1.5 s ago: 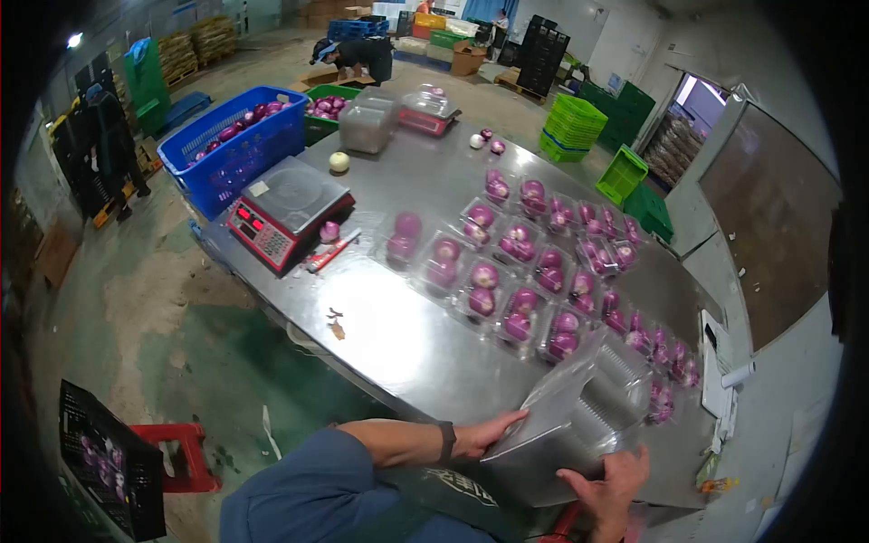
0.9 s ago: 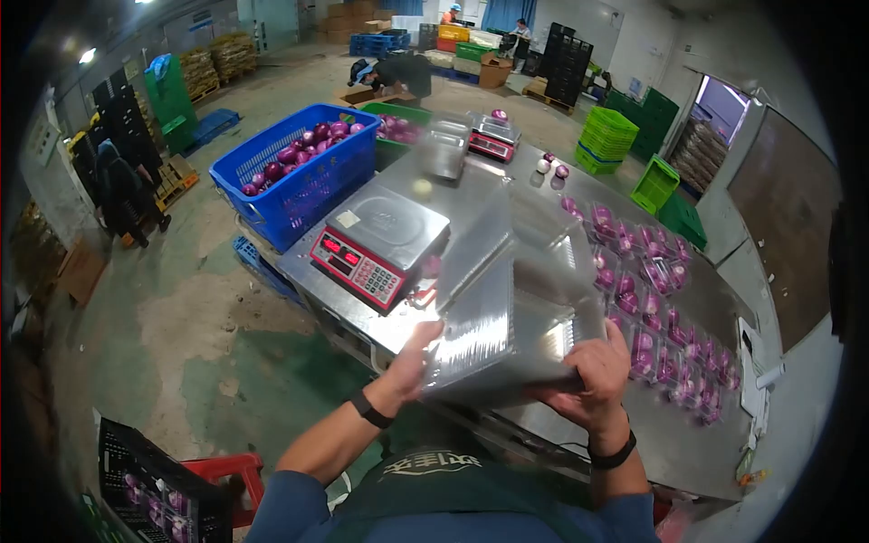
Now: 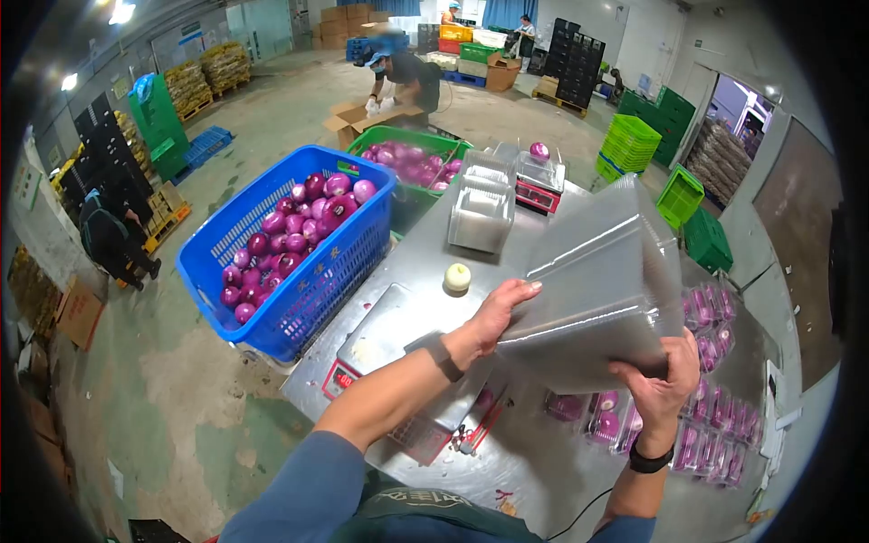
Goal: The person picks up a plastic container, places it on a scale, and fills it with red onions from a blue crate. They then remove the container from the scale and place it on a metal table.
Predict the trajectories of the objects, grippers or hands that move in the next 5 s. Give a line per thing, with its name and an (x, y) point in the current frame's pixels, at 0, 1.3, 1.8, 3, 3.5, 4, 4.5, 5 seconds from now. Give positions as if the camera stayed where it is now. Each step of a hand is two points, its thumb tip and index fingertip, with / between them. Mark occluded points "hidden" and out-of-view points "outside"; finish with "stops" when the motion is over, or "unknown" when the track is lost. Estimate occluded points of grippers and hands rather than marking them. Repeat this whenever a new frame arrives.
stack of clear plastic containers: (597, 301) (553, 279) stops
clear plastic clamshell container: hidden (582, 246) (412, 347) (421, 336) stops
large red onion: (339, 213) (339, 213) (340, 209) (298, 297) (324, 342) (343, 337) (355, 351) (348, 356)
left hand: (535, 283)/(538, 292) (219, 215)/(219, 216) (322, 222)/(337, 194) (264, 248)/(312, 269) (283, 305)/(336, 323) (307, 300)/(355, 318) (328, 327)/(368, 334) (313, 331)/(365, 332)
right hand: (611, 366)/(655, 352) (520, 293)/(526, 295) (329, 356)/(349, 343) (283, 318)/(302, 277) (321, 360)/(333, 358) (333, 388)/(343, 388) (359, 374)/(363, 370) (463, 410)/(467, 412)

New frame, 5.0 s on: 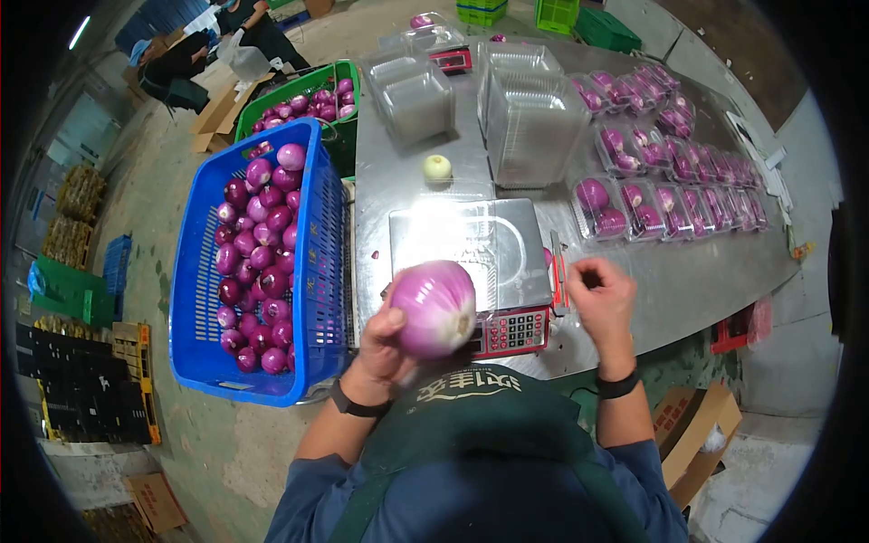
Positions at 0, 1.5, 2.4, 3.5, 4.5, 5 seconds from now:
clear plastic clamshell container: (451, 240) (450, 249) (446, 275) (521, 269) (713, 267) (711, 269)
large red onion: (432, 310) (433, 283) (449, 283) (524, 273) (718, 268) (715, 269)
left hand: (396, 313)/(433, 272) (432, 274)/(414, 256) (401, 323)/(395, 323) (479, 305)/(474, 288) (376, 313)/(354, 294) (185, 362)/(176, 361)
right hand: (572, 273)/(578, 272) (478, 213)/(494, 203) (496, 316)/(496, 298) (565, 302)/(567, 278) (692, 244)/(709, 238) (539, 113)/(542, 109)

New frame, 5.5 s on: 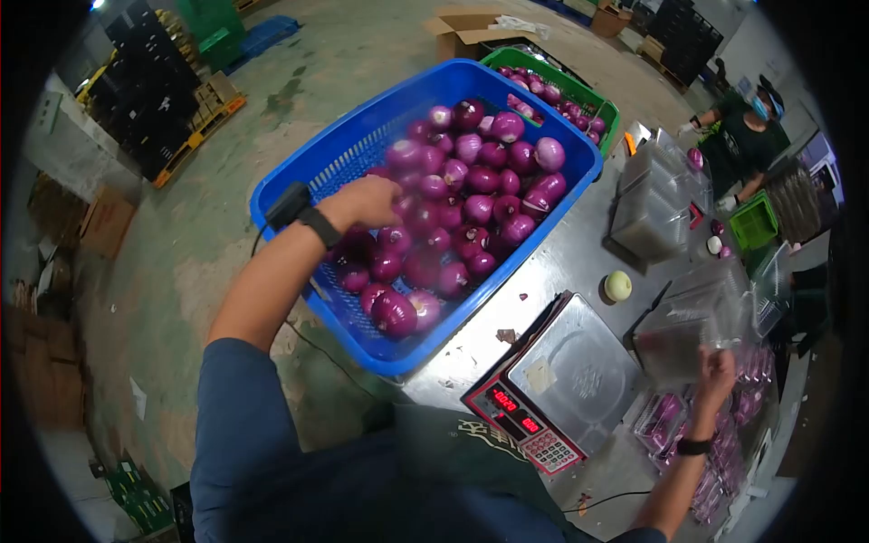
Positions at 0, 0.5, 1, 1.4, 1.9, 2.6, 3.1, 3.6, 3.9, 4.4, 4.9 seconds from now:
clear plastic clamshell container: (744, 305) (576, 368) (573, 363) (573, 363) (573, 363) (573, 363) (573, 363) (573, 363) (573, 362) (571, 356) (565, 380)
red onion: hidden (423, 233) (544, 278) (590, 382) (592, 406) (603, 404) (590, 392) (587, 392) (587, 392) (587, 392) (590, 399)
red onion: hidden hidden (364, 161) (370, 176) (391, 165) (553, 413) (570, 392) (570, 390) (560, 385) (555, 381) (553, 386)
left hand: (395, 222)/(392, 203) (439, 224)/(420, 199) (551, 227)/(537, 276) (389, 179)/(374, 165) (397, 177)/(402, 166) (527, 444)/(559, 375) (558, 403)/(580, 367) (567, 404)/(578, 384) (551, 396)/(564, 350) (530, 403)/(526, 381) (529, 390)/(526, 389)
right hand: (708, 350)/(712, 364) (533, 400)/(559, 381) (507, 287)/(563, 236) (618, 379)/(599, 358) (630, 402)/(598, 381) (583, 417)/(621, 391) (584, 408)/(607, 386) (617, 399)/(616, 399) (629, 443)/(628, 446) (630, 361)/(638, 352) (582, 445)/(612, 408)

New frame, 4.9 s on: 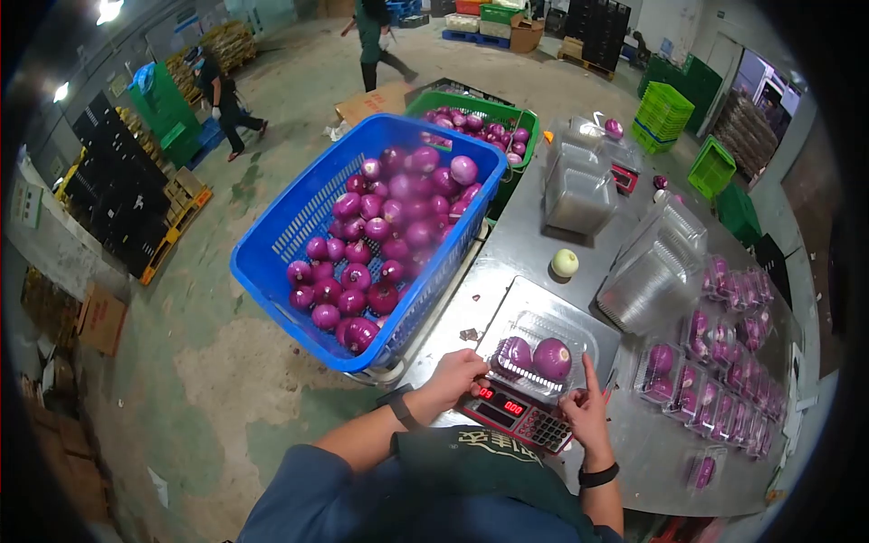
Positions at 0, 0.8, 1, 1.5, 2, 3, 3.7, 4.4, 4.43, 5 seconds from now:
clear plastic clamshell container: (534, 357) (593, 417) (618, 448) (690, 463) (699, 466) stops
red onion: (551, 358) (616, 432) (637, 463) (696, 471) hidden hidden hidden hidden hidden hidden
red onion: (512, 357) (590, 410) (634, 436) (699, 456) hidden hidden hidden hidden hidden hidden
clear plastic clamshell container: hidden hidden hidden hidden hidden (692, 244) (541, 336) stops
large red onion: (360, 335) hidden hidden hidden hidden (364, 333) (388, 233) (411, 334) (413, 335) (521, 315)
left hand: (488, 365)/(486, 366) (557, 412)/(555, 400) (557, 414)/(556, 406) (525, 370)/(521, 358) (322, 324)/(312, 316) (359, 344)/(373, 321) (379, 249)/(395, 218) (403, 304)/(420, 297) (404, 305)/(420, 297) (381, 268)/(378, 266)
right hand: (562, 405)/(581, 364) (621, 442)/(624, 427) (646, 472)/(636, 464) (678, 474)/(696, 464) (703, 364)/(715, 352) (660, 263)/(672, 273) (432, 284)/(456, 259) (382, 357)/(431, 287) (386, 359)/(433, 287) (484, 327)/(538, 296)

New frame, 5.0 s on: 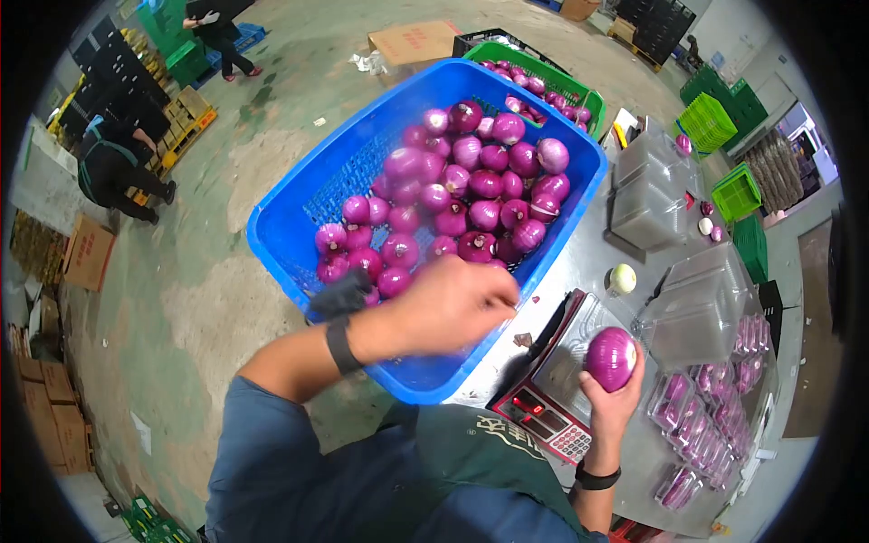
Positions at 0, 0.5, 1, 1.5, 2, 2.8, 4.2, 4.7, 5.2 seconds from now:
clear plastic clamshell container: (587, 360) (587, 360) (587, 360) (587, 360) (611, 356) (597, 377) (670, 480) (680, 488) (680, 488)
large red onion: (611, 358) (604, 367) (605, 369) (605, 369) (605, 369) (613, 384) (686, 485) (694, 491) (694, 491)
red onion: hidden hidden (400, 162) (501, 272) (547, 438) (555, 419) (616, 455) (606, 453) (562, 446)
left hand: (515, 314)/(507, 307) (411, 182)/(405, 146) (413, 151)/(412, 150) (493, 263)/(511, 219) (560, 426)/(568, 418) (572, 391)/(576, 394) (629, 444)/(627, 435) (613, 455)/(616, 429) (571, 446)/(574, 418)
right hand: (583, 374)/(631, 343) (583, 380)/(627, 361) (642, 403)/(654, 400) (650, 367)/(655, 364) (651, 355)/(668, 328) (607, 431)/(614, 422) (664, 489)/(682, 484) (733, 392)/(744, 384) (715, 339)/(724, 345)

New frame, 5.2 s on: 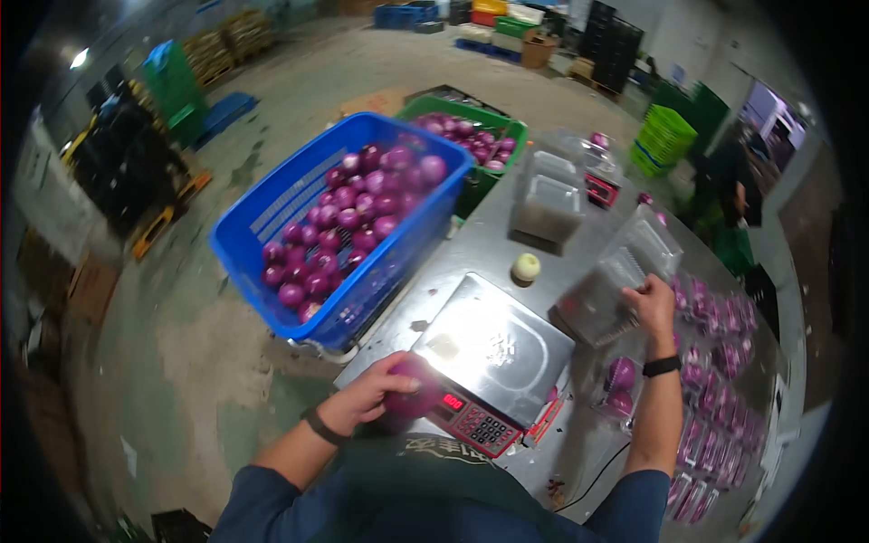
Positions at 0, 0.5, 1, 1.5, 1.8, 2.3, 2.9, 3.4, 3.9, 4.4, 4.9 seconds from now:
red onion: (410, 387) (406, 352) (489, 340) (492, 366) (495, 362) (500, 362) (529, 360) (515, 347) (490, 354) (491, 354) (486, 369)
clear plastic clamshell container: (638, 261) (490, 336) (476, 327) (476, 327) (476, 327) (476, 327) (476, 327) (476, 327) (476, 327) (480, 336) (478, 356)
red onion: hidden hidden hidden hidden hidden (348, 284) (323, 213) (453, 348) (451, 353) (444, 347) (464, 347)
left hand: (415, 384)/(426, 363) (407, 330)/(414, 326) (313, 253)/(322, 240) (328, 250)/(330, 237) (343, 296)/(349, 267) (335, 292)/(360, 277) (325, 222)/(337, 202) (454, 376)/(464, 319) (450, 373)/(464, 335) (420, 366)/(427, 363) (431, 361)/(438, 341)
right hand: (625, 290)/(642, 296) (455, 406)/(472, 371) (474, 337)/(491, 311) (470, 355)/(495, 342) (485, 343)/(504, 336) (504, 345)/(507, 339) (533, 358)/(540, 340) (485, 363)/(525, 321) (480, 364)/(510, 336) (525, 355)/(543, 315) (500, 405)/(509, 396)

